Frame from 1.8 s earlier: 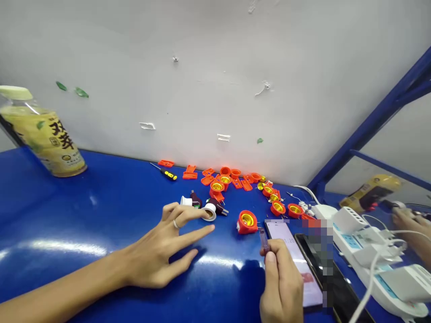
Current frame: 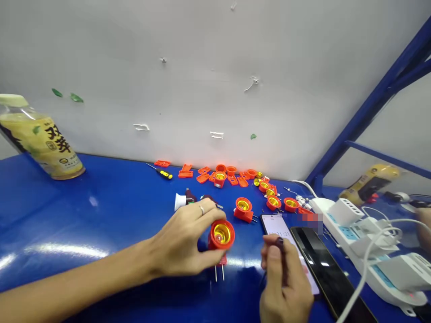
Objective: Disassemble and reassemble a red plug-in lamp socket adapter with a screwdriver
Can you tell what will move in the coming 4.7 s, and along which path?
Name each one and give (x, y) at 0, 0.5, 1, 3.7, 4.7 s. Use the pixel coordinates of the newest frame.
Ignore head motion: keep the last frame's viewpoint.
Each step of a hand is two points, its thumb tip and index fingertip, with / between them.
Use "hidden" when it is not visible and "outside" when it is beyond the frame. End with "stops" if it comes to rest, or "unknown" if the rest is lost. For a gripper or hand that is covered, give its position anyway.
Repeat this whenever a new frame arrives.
screwdriver with dark translucent handle: (282, 251) (269, 249) (248, 249) (242, 249) (239, 257)
red lamp socket cup with brass thread: (222, 235) (224, 272) (226, 275) (227, 268) (226, 275)
red two-pin plug base: (220, 259) (221, 295) (223, 298) (223, 290) (223, 299)
left hand: (221, 239)/(227, 221) (221, 291)/(233, 255) (213, 281)/(229, 266) (221, 269)/(230, 269) (221, 278)/(235, 263)
right hand: (275, 248)/(265, 240) (269, 244)/(262, 247) (244, 249)/(238, 254) (239, 247)/(224, 212) (242, 243)/(236, 217)

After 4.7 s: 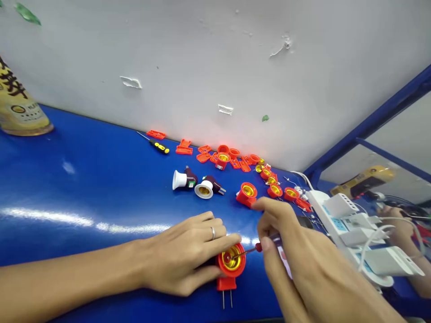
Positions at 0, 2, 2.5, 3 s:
screwdriver with dark translucent handle: (259, 247) hidden (247, 212) (232, 215)
red lamp socket cup with brass thread: (232, 259) (218, 241) (223, 240) (222, 237)
red two-pin plug base: (226, 282) hidden (233, 246) (231, 242)
left hand: (227, 262)/(242, 248) (220, 235)/(216, 237) (220, 237)/(214, 239) (219, 235)/(216, 235)
right hand: (264, 232)/(254, 203) (228, 198)/(221, 191) (252, 197)/(238, 199) (238, 201)/(241, 210)

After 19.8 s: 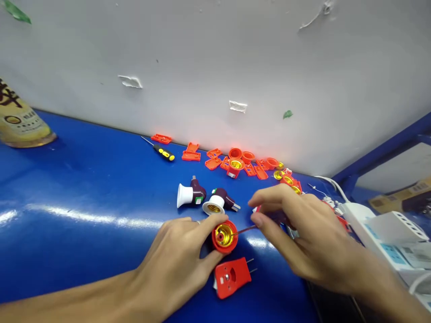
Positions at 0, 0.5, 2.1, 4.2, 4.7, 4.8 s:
screwdriver with dark translucent handle: (263, 224) (259, 223) (270, 242) (279, 253) (321, 234) (298, 219)
red lamp socket cup with brass thread: (224, 236) (227, 239) (229, 250) (225, 237) (216, 239) (187, 239)
left hand: (217, 237)/(227, 222) (213, 236)/(227, 230) (223, 252)/(239, 231) (217, 245)/(226, 206) (207, 241)/(224, 219) (179, 240)/(203, 222)
right hand: (258, 211)/(250, 207) (256, 214)/(247, 217) (263, 247)/(273, 264) (276, 243)/(263, 219) (316, 218)/(313, 204) (294, 209)/(287, 196)

